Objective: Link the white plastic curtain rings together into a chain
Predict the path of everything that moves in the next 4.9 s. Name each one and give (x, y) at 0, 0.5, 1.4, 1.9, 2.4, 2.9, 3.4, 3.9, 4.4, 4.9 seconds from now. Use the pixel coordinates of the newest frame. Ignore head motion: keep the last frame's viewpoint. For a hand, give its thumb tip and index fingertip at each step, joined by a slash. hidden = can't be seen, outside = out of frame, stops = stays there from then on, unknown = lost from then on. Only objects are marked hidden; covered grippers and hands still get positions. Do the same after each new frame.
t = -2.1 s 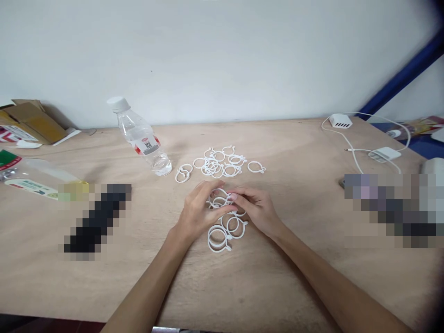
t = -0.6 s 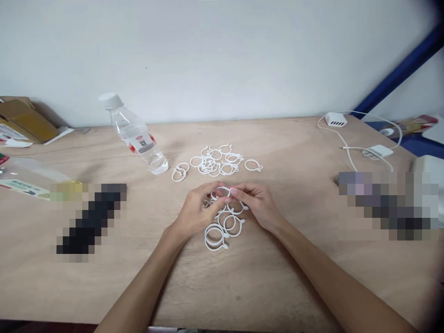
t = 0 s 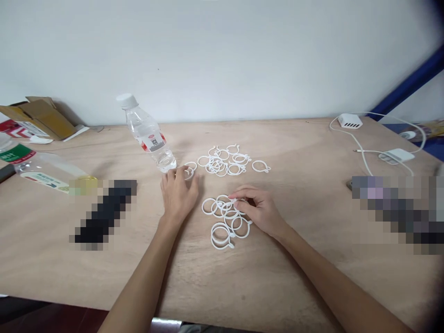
white plastic curtain ring: (186, 173) (195, 169) (232, 195) (230, 192) (229, 191) (227, 191) (224, 198) hidden hidden hidden
white plastic curtain ring: (191, 167) (191, 167) (191, 167) (191, 167) (191, 167) (191, 167) (201, 177) (228, 189) (226, 195) (225, 198)
left hand: (198, 175)/(192, 168) (196, 175)/(200, 174) (241, 204)/(238, 188) (232, 200)/(236, 185) (233, 195)/(236, 186) (230, 191)/(232, 185) (203, 181)/(204, 181) (231, 196)/(229, 184) (235, 198)/(234, 193) (221, 183)/(225, 174)
right hand: (234, 201)/(228, 200) (238, 191)/(233, 190) (241, 185)/(234, 189) (238, 186)/(239, 199) (239, 188)/(234, 187) (239, 188)/(236, 195) (236, 193)/(232, 194) (239, 191)/(232, 186) (236, 191)/(232, 197) (236, 198)/(230, 199)

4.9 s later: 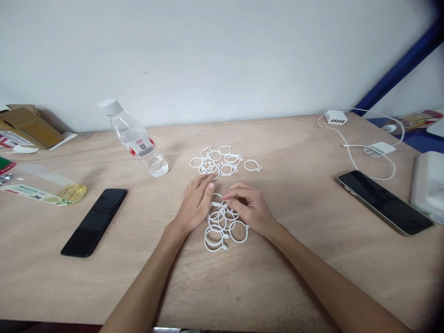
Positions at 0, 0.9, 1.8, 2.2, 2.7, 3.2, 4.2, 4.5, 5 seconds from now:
white plastic curtain ring: (212, 173) (213, 190) (215, 196) (215, 196) (215, 196) hidden hidden hidden hidden
white plastic curtain ring: hidden (211, 176) (208, 183) (202, 200) (202, 200) hidden hidden hidden hidden
white plastic curtain ring: hidden hidden (208, 171) (205, 172) (207, 180) (223, 193) (214, 194) (217, 192) (217, 192)
white plastic curtain ring: hidden hidden hidden hidden hidden (205, 172) (205, 172) (204, 173) (212, 179)
left hand: (212, 185)/(217, 175) (216, 186)/(211, 193) (210, 187)/(207, 187) (201, 177)/(202, 183) (202, 174)/(202, 186) (223, 198)/(227, 185) (220, 189)/(222, 182) (212, 180)/(209, 175) (212, 190)/(214, 190)
right hand: (227, 199)/(222, 200) (228, 194)/(223, 193) (228, 194)/(223, 193) (227, 193)/(223, 194) (228, 190)/(224, 191) (232, 184)/(227, 184) (227, 188)/(224, 195) (228, 189)/(222, 196) (235, 178)/(227, 187)

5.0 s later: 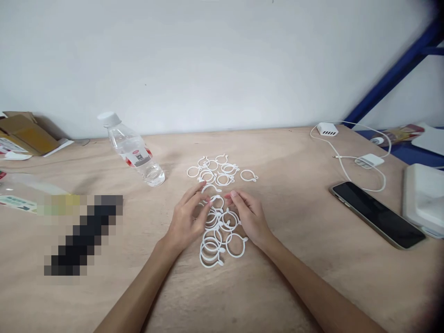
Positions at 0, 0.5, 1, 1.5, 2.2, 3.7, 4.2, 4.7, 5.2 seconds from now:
white plastic curtain ring: (210, 191) (219, 201) (215, 203) (214, 204) (218, 202) hidden hidden hidden hidden
white plastic curtain ring: hidden (207, 177) (207, 177) (207, 177) (207, 177) (231, 192) (218, 195) (220, 203) (216, 210)
left hand: (210, 202)/(211, 202) (222, 213)/(217, 211) (218, 207)/(221, 196) (221, 209)/(223, 204) (201, 181)/(201, 180) (228, 205)/(228, 201) (223, 201)/(223, 184) (224, 207)/(223, 200) (224, 205)/(219, 211)
right hand: (232, 191)/(224, 199) (229, 195)/(225, 205) (225, 200)/(220, 198) (225, 199)/(222, 207) (224, 204)/(219, 205) (227, 202)/(221, 201) (227, 207)/(221, 200) (229, 201)/(222, 199) (226, 202)/(220, 209)

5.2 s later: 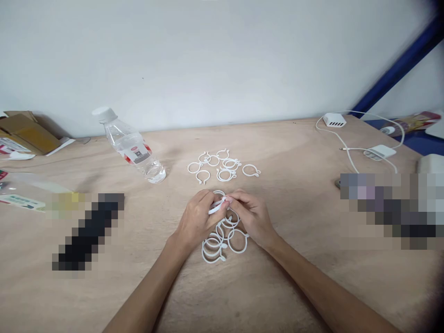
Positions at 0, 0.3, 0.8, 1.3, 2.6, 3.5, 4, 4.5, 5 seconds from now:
white plastic curtain ring: (203, 176) (203, 176) (203, 179) (204, 193) (215, 198) hidden hidden hidden hidden
white plastic curtain ring: (194, 167) (194, 167) (194, 167) (194, 167) (194, 167) (198, 175) (204, 181) (220, 196) hidden
left hand: (225, 200)/(220, 207) (223, 202)/(222, 209) (197, 183)/(202, 182) (206, 194)/(209, 190) (224, 200)/(226, 192) (198, 181)/(198, 178) (204, 184)/(205, 180) (223, 197)/(224, 198) (226, 182)/(228, 180)
right hand: (227, 197)/(221, 204) (226, 199)/(220, 205) (228, 203)/(220, 201) (229, 198)/(223, 196) (225, 195)/(222, 195) (223, 205)/(218, 207) (229, 190)/(225, 186) (229, 190)/(227, 194) (226, 198)/(223, 200)

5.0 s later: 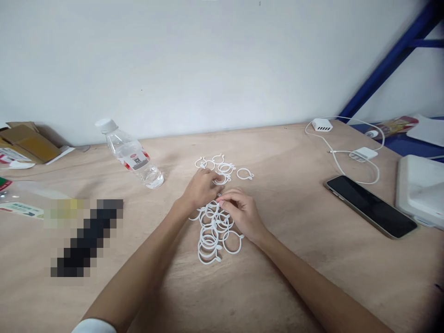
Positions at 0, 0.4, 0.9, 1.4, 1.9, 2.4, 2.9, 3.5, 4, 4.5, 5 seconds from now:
white plastic curtain ring: (219, 179) (214, 183) (215, 182) (218, 178) (211, 185) (213, 200) (216, 198) hidden hidden hidden hidden
white plastic curtain ring: hidden (219, 175) (222, 176) (228, 181) (223, 185) (223, 185) (223, 185) (224, 184) (223, 192) (222, 194) hidden
left hand: (221, 185)/(222, 184) (215, 170)/(215, 173) (222, 169)/(219, 174) (226, 171)/(220, 173) (210, 192)/(209, 192) (218, 203)/(219, 195) (221, 201)/(226, 199) (222, 181)/(220, 185) (224, 185)/(224, 191) (230, 195)/(228, 197) (225, 208)/(227, 191)
right hand: (220, 201)/(216, 203) (225, 196)/(220, 194) (220, 196)/(220, 187) (231, 185)/(226, 190) (234, 185)/(237, 172) (228, 190)/(222, 192) (225, 192)/(225, 202) (223, 198)/(217, 202) (232, 185)/(226, 186) (231, 186)/(225, 191) (249, 183)/(247, 178)

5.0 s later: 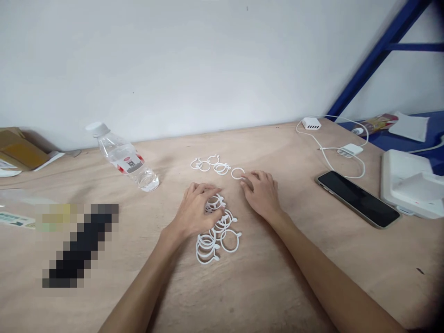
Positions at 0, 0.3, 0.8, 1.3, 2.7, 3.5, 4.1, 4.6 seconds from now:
white plastic curtain ring: (238, 173) (225, 186) (218, 193) hidden hidden hidden hidden hidden
white plastic curtain ring: (221, 168) (221, 168) (221, 168) (222, 169) (222, 192) (215, 193) hidden hidden
left hand: (222, 207)/(224, 190) (224, 198)/(219, 179) (224, 197)/(223, 191) (223, 177)/(223, 170) (221, 203)/(230, 200) (221, 197)/(218, 184) (222, 177)/(223, 174) (218, 175)/(219, 175)
right hand: (245, 182)/(243, 177) (236, 187)/(229, 187) (226, 193)/(220, 192) (227, 195)/(221, 196) (230, 184)/(227, 196) (224, 189)/(219, 189) (224, 192)/(219, 196) (233, 183)/(227, 181)

